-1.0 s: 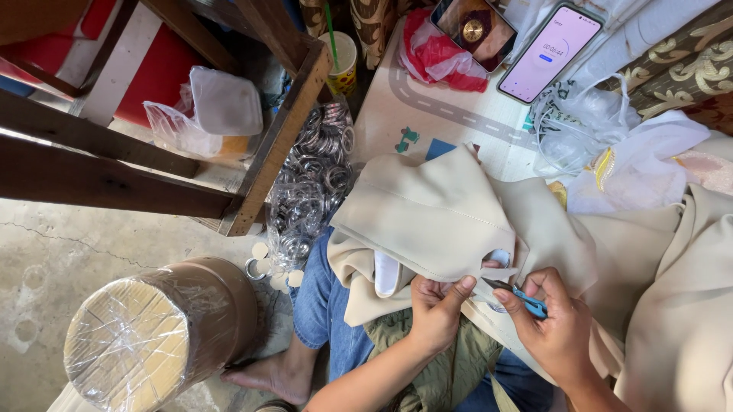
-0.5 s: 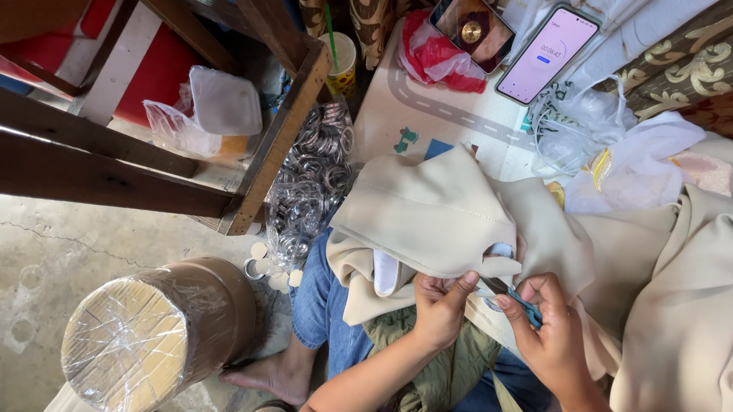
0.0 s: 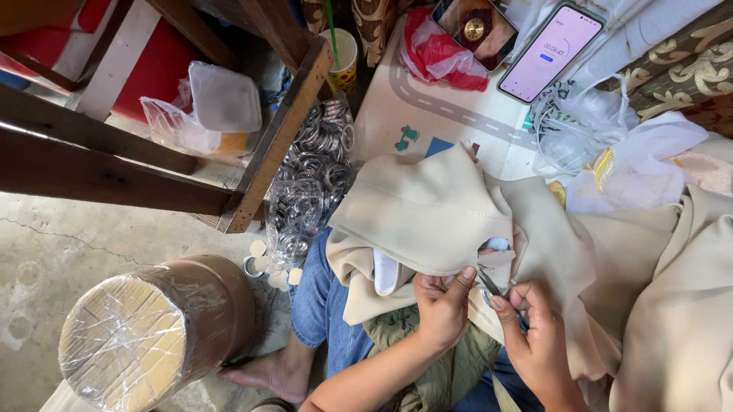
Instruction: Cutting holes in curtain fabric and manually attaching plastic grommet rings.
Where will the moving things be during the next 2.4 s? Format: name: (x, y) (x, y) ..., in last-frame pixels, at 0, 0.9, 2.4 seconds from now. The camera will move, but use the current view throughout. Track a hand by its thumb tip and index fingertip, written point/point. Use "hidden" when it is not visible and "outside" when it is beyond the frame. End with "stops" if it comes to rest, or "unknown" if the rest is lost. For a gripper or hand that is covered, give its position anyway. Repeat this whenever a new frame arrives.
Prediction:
beige curtain fabric: (457, 221) (460, 226) (441, 216)
blue thread snips: (495, 290) (503, 304) (504, 291)
left hand: (472, 275)/(460, 246) (478, 283)/(471, 262) (447, 272)/(415, 232)
right hand: (496, 302)/(509, 306) (488, 302)/(505, 297) (472, 287)/(486, 267)

